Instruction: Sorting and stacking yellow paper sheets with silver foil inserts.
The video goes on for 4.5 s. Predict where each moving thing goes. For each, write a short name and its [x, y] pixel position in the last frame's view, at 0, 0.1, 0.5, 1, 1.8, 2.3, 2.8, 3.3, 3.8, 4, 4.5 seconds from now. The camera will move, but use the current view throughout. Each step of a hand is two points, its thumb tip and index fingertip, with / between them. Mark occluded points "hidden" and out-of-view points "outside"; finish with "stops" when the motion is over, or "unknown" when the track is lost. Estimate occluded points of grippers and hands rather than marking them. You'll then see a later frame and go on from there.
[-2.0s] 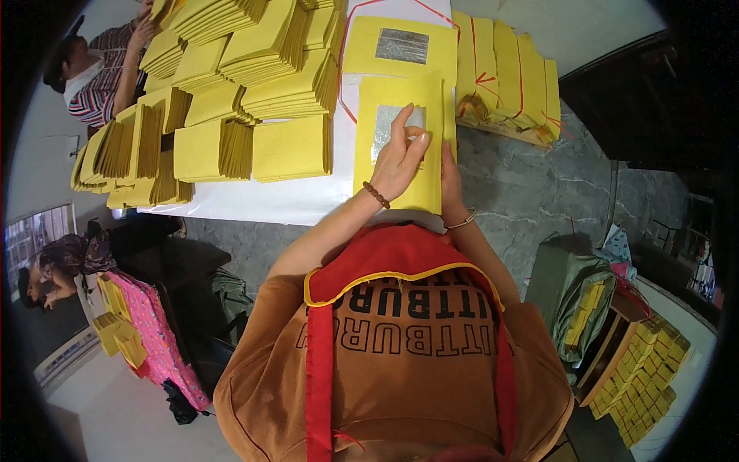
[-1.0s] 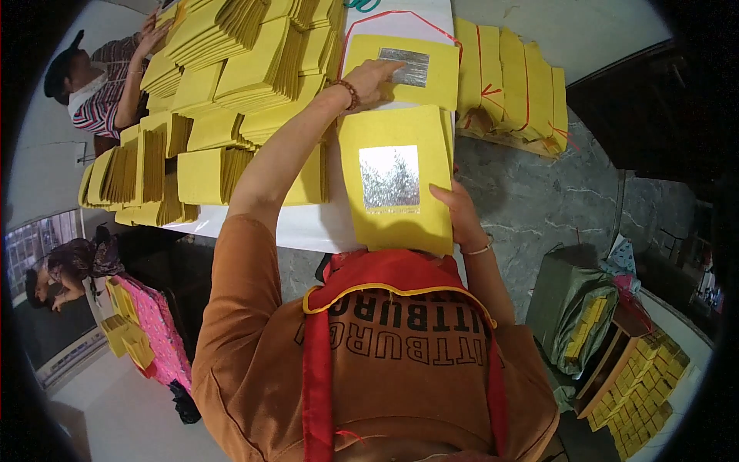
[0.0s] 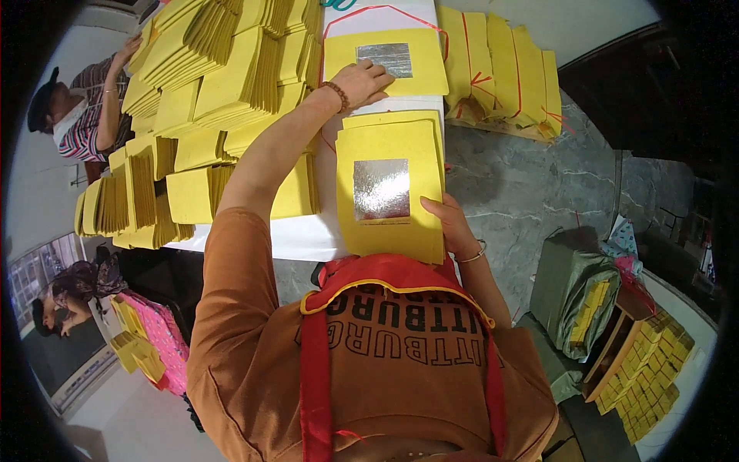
stack of yellow sheets with silver foil: [389, 188] [389, 188] [391, 188] [389, 187] [388, 187] [388, 188] [388, 187] [387, 187] [387, 188] [388, 189] [388, 207]
yellow sheet with silver foil square: [385, 62] [386, 61] [387, 62] [386, 62] [386, 60] [387, 60] [386, 58] [386, 57] [390, 7] [424, 33] [426, 152]
left hand: [384, 94]/[390, 78] [384, 92]/[390, 79] [386, 88]/[383, 85] [382, 82]/[378, 83] [383, 89]/[390, 78] [386, 89]/[405, 73] [391, 89]/[392, 79] [391, 83]/[389, 80] [364, 30]/[362, 25] [371, 56]/[374, 46] [386, 172]/[394, 169]
right hand: [424, 199]/[411, 192] [425, 198]/[412, 192] [424, 199]/[411, 189] [424, 198]/[412, 186] [420, 202]/[410, 176] [421, 199]/[410, 175] [421, 198]/[411, 175] [421, 197]/[411, 175] [422, 196]/[410, 175] [425, 194]/[412, 175] [424, 193]/[414, 179]

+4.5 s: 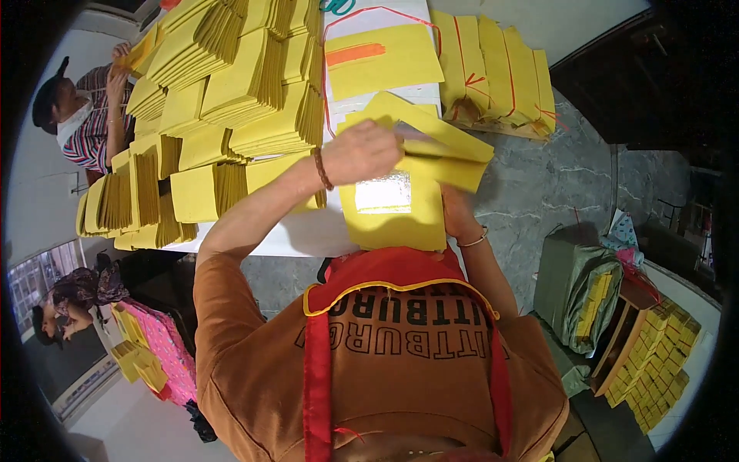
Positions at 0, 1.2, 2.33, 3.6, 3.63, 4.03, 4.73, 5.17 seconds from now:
stack of yellow sheets with silver foil: [390, 202] [390, 179] [389, 179] hidden hidden [390, 178] [387, 233] [381, 227]
yellow sheet with silver foil square: [425, 141] [373, 15] stops
yellow sheet with orange stripe: [383, 61] [383, 55] [383, 62] [386, 30] [386, 31] [441, 74] [402, 163] [395, 148]
left hand: [388, 164]/[395, 159] [394, 88]/[404, 73] [390, 86]/[389, 85] [367, 27]/[365, 19] [368, 31]/[366, 24] [389, 95]/[396, 89] [358, 155]/[366, 150] [429, 162]/[410, 133]

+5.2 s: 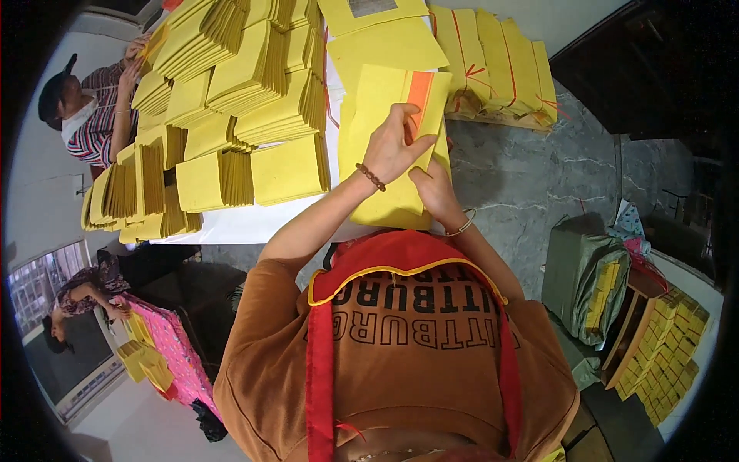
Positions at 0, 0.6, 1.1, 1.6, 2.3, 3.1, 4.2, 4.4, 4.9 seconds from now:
stack of yellow sheets with silver foil: [387, 208] [379, 209] [376, 212] [377, 208] [374, 205] [373, 204] [371, 206] [369, 208] [374, 212]
yellow sheet with orange stripe: [398, 121] [418, 141] [412, 139] [416, 135] [407, 138] [408, 136] [424, 195] [430, 193] hidden
plain yellow sheet: [388, 46] [388, 46] [388, 46] [388, 46] [393, 45] [391, 45] [407, 128] stops
left hand: [433, 139]/[412, 112] [412, 131]/[411, 131] [395, 130]/[387, 106] [403, 114]/[410, 103] [388, 69]/[382, 60] [387, 68]/[384, 65] [402, 134]/[398, 136] [413, 141]/[409, 144] [401, 128]/[405, 131]
right hand: [413, 171]/[407, 156] [405, 170]/[400, 162] [426, 154]/[410, 152] [426, 153]/[411, 146] [427, 167]/[415, 164] [427, 166]/[416, 162] [426, 164]/[413, 158] [428, 160]/[413, 155] [430, 159]/[418, 154]

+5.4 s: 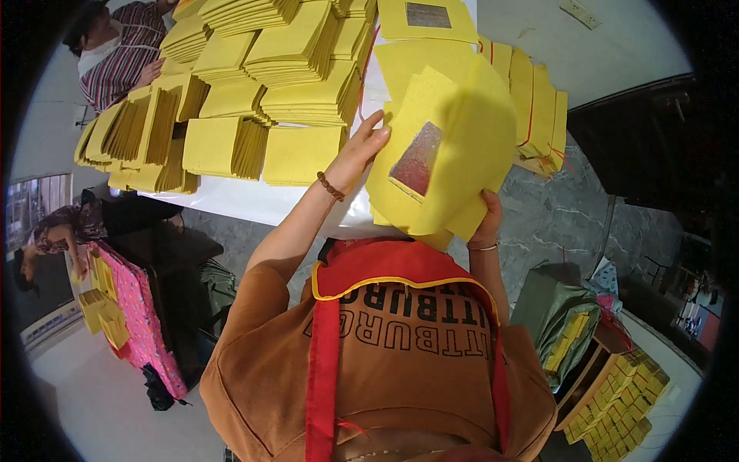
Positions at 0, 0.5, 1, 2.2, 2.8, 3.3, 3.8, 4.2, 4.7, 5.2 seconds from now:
stack of yellow sheets with silver foil: [413, 159] [408, 162] [425, 164] [410, 164] [338, 153] [330, 179] [377, 167] [429, 186] [426, 180] [409, 172]
plain yellow sheet: [473, 144] [468, 150] [523, 154] [490, 139] [477, 150] [428, 174] [423, 177] hidden hidden hidden
left hand: [385, 129]/[386, 116] [412, 166]/[402, 113] [410, 155]/[398, 109] [425, 159]/[427, 114] [308, 141]/[317, 110] [319, 169]/[315, 133] [374, 170]/[375, 120] [437, 182]/[430, 162] [427, 176]/[428, 168] [398, 167]/[410, 152]
right hand: [484, 191]/[466, 173] [483, 195]/[465, 177] [517, 194]/[521, 182] [501, 180]/[488, 146] [490, 180]/[475, 151] [457, 201]/[444, 196] [421, 222]/[414, 200] [422, 217]/[409, 193] [430, 208]/[413, 190] [449, 193]/[426, 173]

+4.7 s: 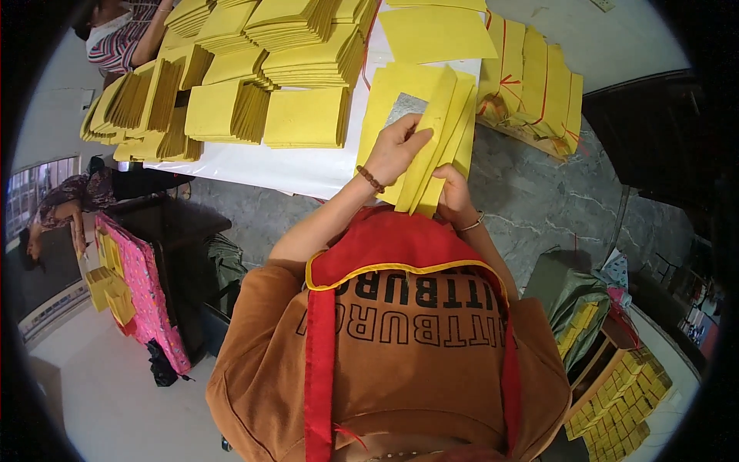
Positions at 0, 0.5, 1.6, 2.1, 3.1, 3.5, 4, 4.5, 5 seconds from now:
stack of yellow sheets with silver foil: [430, 141] [411, 131] [352, 107] [369, 100] [412, 135] [359, 110] [385, 125] [387, 128] [313, 97]
left hand: [431, 136]/[433, 129] [400, 125]/[413, 110] [349, 94]/[325, 58] [370, 93]/[362, 70] [404, 113]/[413, 117] [345, 87]/[355, 87] [374, 101]/[386, 107] [377, 111]/[388, 113] [273, 86]/[284, 77]
right hand: [434, 170]/[417, 151] [454, 154]/[430, 134] [450, 157]/[442, 131] [545, 165]/[542, 140] [442, 165]/[433, 134] [445, 163]/[438, 137] [458, 140]/[440, 134] [451, 143]/[436, 140] [477, 132]/[459, 124]

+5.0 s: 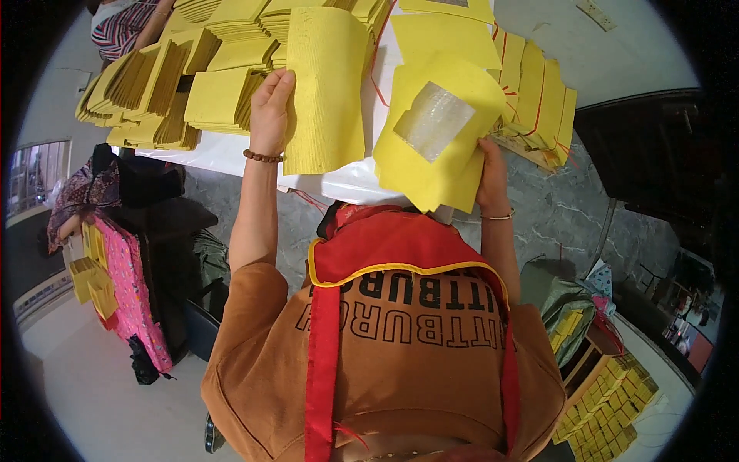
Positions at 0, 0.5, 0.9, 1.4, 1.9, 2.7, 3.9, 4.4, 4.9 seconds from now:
stack of yellow sheets with silver foil: [326, 90] [366, 103] [380, 108] [395, 123] [408, 129] [363, 117] [435, 138] [446, 127] [452, 144]
left hand: [287, 75]/[298, 68] [349, 80]/[356, 71] [367, 88]/[368, 72] [388, 101]/[388, 82] [407, 120]/[371, 86] [310, 100]/[312, 64] [401, 94]/[394, 76] [403, 108]/[391, 85] [423, 99]/[388, 2]
right hand: [481, 138]/[464, 130] [485, 149]/[465, 139] [497, 153]/[479, 137] [495, 155]/[477, 137] [491, 153]/[472, 133] [511, 136]/[488, 116] [493, 135]/[468, 119] [491, 135]/[486, 118] [488, 152]/[475, 126]

